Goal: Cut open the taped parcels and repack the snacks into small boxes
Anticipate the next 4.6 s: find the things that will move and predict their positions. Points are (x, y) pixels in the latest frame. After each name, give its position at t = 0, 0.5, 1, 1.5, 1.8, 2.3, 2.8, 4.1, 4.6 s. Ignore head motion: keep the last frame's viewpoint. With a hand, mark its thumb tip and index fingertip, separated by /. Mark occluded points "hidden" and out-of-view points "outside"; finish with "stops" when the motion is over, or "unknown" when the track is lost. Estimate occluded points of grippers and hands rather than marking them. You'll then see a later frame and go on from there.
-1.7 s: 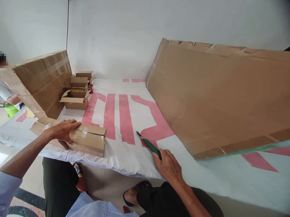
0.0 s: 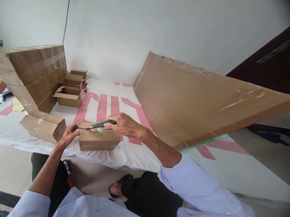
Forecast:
green utility knife: (101, 124) (111, 123) (142, 119) (139, 138) (151, 144) stops
small cardboard box: (99, 137) (99, 137) (100, 134) (101, 133) (100, 135) (101, 135) (101, 135) (111, 137) (111, 137)
red and clear snack bag: hidden hidden hidden (101, 133) (101, 133) (101, 133) (101, 133) (109, 120) (104, 107)
left hand: (82, 132)/(80, 129) (81, 132)/(85, 127) (82, 132)/(84, 123) (84, 144)/(85, 120) (83, 145)/(87, 123) (83, 146)/(90, 125) (83, 145)/(91, 127) (78, 129)/(83, 124) (87, 107)/(85, 110)
right hand: (105, 124)/(107, 129) (112, 122)/(120, 128) (142, 122)/(140, 124) (139, 141)/(138, 138) (106, 135)/(103, 133) (114, 131)/(115, 131) (112, 135)/(109, 133) (123, 109)/(120, 112) (115, 88)/(115, 94)

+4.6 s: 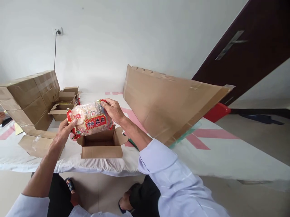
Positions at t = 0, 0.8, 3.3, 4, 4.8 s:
small cardboard box: (101, 142) (101, 142) (61, 118) (63, 123) (65, 120)
red and clear snack bag: (90, 118) (84, 108) (84, 124) (73, 114) (81, 113)
left hand: (77, 120)/(78, 123) (74, 114)/(73, 115) (49, 126)/(51, 127) (53, 132)/(56, 131) (62, 130)/(63, 129)
right hand: (98, 101)/(100, 106) (87, 111)/(89, 109) (82, 121)/(81, 120) (78, 121)/(76, 115) (133, 149)/(132, 143)

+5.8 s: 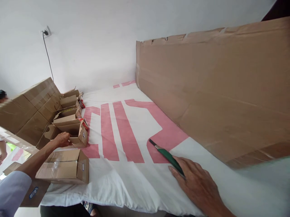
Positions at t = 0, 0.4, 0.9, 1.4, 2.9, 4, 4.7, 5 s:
green utility knife: (168, 157) (168, 157) (168, 157) (168, 157) (168, 157) (169, 160) (134, 153) (102, 167)
small cardboard box: (69, 134) (66, 130) (69, 122) (69, 119) (67, 116) (66, 121) stops
small cardboard box: (63, 166) (63, 166) (63, 166) (63, 166) (63, 166) (72, 162) (100, 163) (102, 163)
left hand: (69, 145)/(71, 140) (65, 140)/(64, 138) (69, 130)/(67, 127) (69, 127)/(68, 124) (74, 122)/(72, 120) (53, 179)/(63, 150) (74, 173)/(73, 159) (71, 177)/(71, 167)
right hand: (173, 166)/(170, 158) (173, 166)/(171, 158) (174, 167)/(172, 158) (174, 167)/(172, 159) (173, 166)/(170, 158) (174, 169)/(173, 161) (144, 159)/(141, 155) (110, 168)/(112, 165)

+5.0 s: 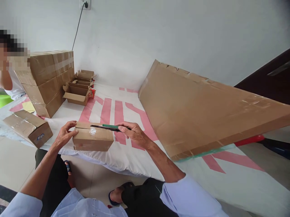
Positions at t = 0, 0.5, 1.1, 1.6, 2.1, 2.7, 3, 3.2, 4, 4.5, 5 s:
green utility knife: (110, 127) (99, 125) (96, 121) (96, 119) (96, 121) (104, 123) (107, 125) (106, 126) (127, 125) (135, 142) (138, 145)
small cardboard box: (93, 137) (93, 137) (93, 136) (93, 137) (93, 136) (93, 136) (93, 136) (93, 136) (94, 136) (95, 133) (99, 136)
left hand: (79, 131)/(77, 126) (76, 128)/(77, 128) (80, 130)/(79, 129) (79, 129)/(80, 128) (81, 130)/(80, 128) (79, 129)/(81, 126) (80, 129)/(81, 126) (80, 129)/(81, 126) (80, 129)/(82, 123) (80, 142)/(82, 116) (92, 138)/(89, 123)
right hand: (118, 127)/(115, 130) (105, 123)/(104, 127) (102, 120)/(101, 124) (101, 118)/(101, 124) (98, 121)/(100, 126) (108, 123)/(109, 128) (112, 124)/(113, 130) (108, 125)/(109, 132) (131, 125)/(128, 129) (137, 148)/(135, 143) (109, 136)/(113, 123)

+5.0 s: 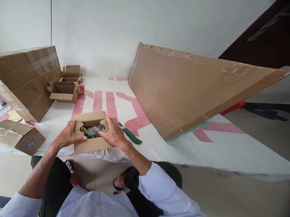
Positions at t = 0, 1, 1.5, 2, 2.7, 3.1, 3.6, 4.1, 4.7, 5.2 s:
green and clear snack bag: (92, 131) (92, 131) (84, 133) (85, 128) (74, 100) (86, 95) (88, 98) (87, 98) (83, 76) (82, 91)
left hand: (84, 137)/(80, 122) (78, 135)/(74, 126) (83, 141)/(76, 127) (83, 141)/(76, 129) (89, 117)/(88, 108) (86, 109)/(85, 100) (86, 111)/(85, 104) (87, 111)/(86, 104) (82, 89)/(81, 88) (84, 101)/(82, 99)
right hand: (101, 131)/(104, 118) (98, 135)/(99, 132) (92, 134)/(93, 134) (96, 121)/(97, 126) (96, 101)/(97, 102) (92, 105)/(91, 104) (92, 109)/(91, 108) (91, 109)/(93, 109) (88, 90)/(91, 90) (84, 99)/(91, 99)

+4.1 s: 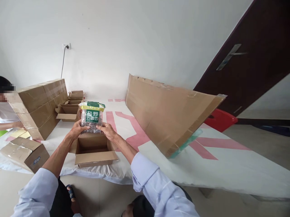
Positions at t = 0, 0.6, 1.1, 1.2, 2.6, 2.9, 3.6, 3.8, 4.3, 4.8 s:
small cardboard box: (94, 149) (94, 149) (94, 149) (94, 149) (97, 150) (97, 145) (70, 125) (70, 125) (67, 124) (67, 122)
green and clear snack bag: (92, 117) (90, 102) (89, 112) (88, 112) (72, 121) (72, 120) hidden hidden hidden hidden
left hand: (91, 128)/(90, 122) (87, 110)/(86, 109) (88, 119)/(87, 118) (88, 121)/(87, 118) (78, 123)/(68, 121) (75, 122)/(73, 121) (70, 141)/(57, 132) (79, 141)/(66, 135) (76, 133)/(65, 130) (75, 132)/(65, 127)
right hand: (94, 126)/(96, 126) (92, 111)/(94, 110) (89, 117)/(94, 118) (89, 119)/(94, 119) (99, 140)/(96, 133) (100, 132)/(97, 130) (125, 142)/(124, 138) (134, 153)/(134, 148) (138, 161)/(137, 158) (138, 161)/(138, 158)

